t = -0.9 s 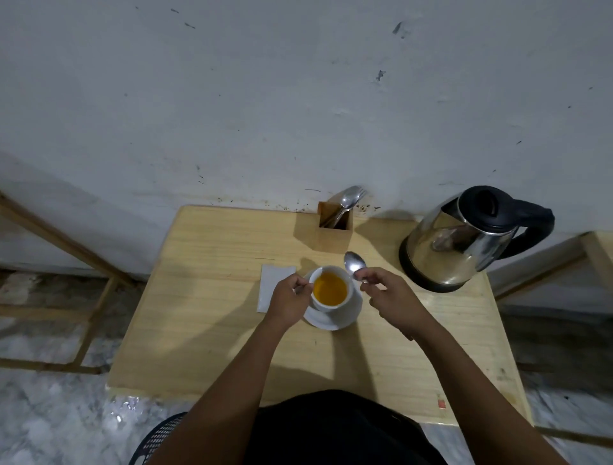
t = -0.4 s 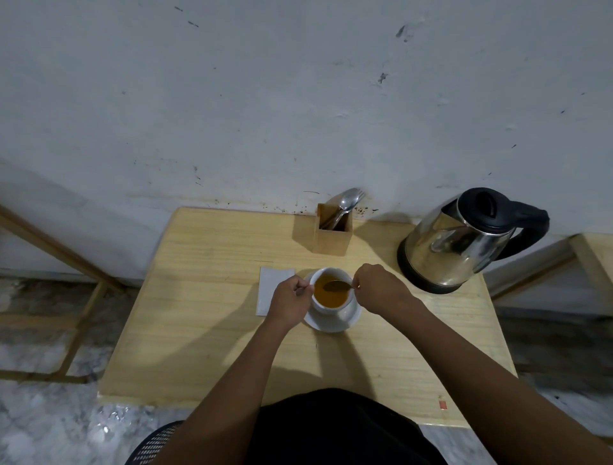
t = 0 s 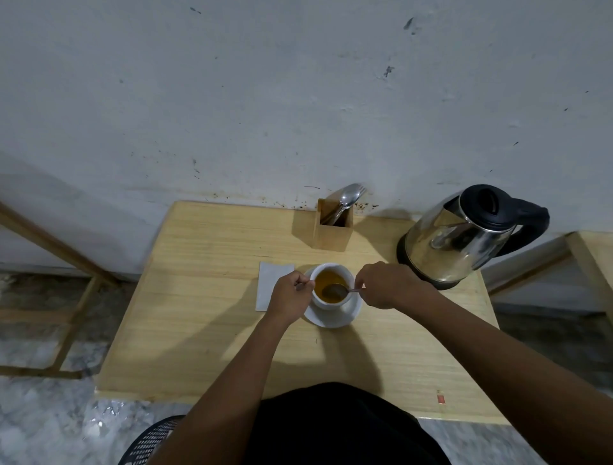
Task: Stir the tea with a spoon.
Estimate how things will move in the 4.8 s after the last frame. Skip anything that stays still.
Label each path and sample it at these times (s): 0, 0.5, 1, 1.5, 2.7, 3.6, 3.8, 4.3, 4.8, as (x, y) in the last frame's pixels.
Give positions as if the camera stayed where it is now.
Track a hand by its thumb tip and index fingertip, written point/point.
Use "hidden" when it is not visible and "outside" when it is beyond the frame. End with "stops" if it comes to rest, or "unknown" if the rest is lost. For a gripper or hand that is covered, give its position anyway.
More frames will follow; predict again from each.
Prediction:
metal spoon: (351, 290) (337, 275) (335, 275) (337, 274) (347, 287) (372, 291) (373, 289) (371, 289) (366, 294)
right hand: (362, 286)/(362, 284) (345, 266)/(352, 267) (341, 266)/(351, 268) (342, 264)/(351, 265) (354, 274)/(366, 279) (388, 308)/(383, 300) (388, 305)/(384, 298) (383, 306)/(380, 296) (379, 312)/(375, 302)

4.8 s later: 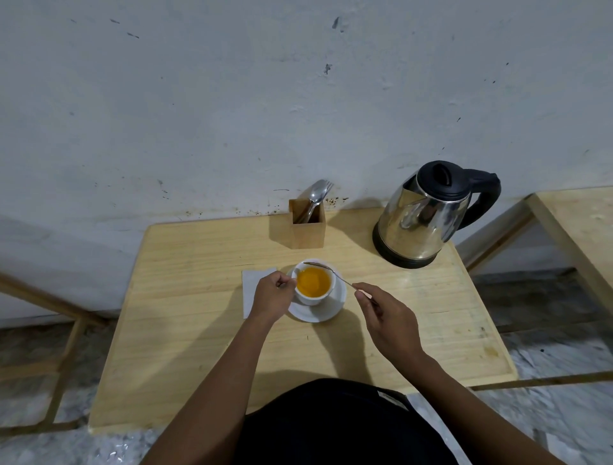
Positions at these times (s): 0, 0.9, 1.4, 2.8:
metal spoon: (342, 279) (374, 283) (362, 290) (366, 303)
left hand: (293, 279)/(293, 288) (294, 279)/(293, 287) (295, 279)/(295, 287) (291, 226)/(284, 229)
right hand: (360, 296)/(355, 287) (384, 294)/(380, 293) (373, 304)/(370, 312) (341, 228)/(343, 220)

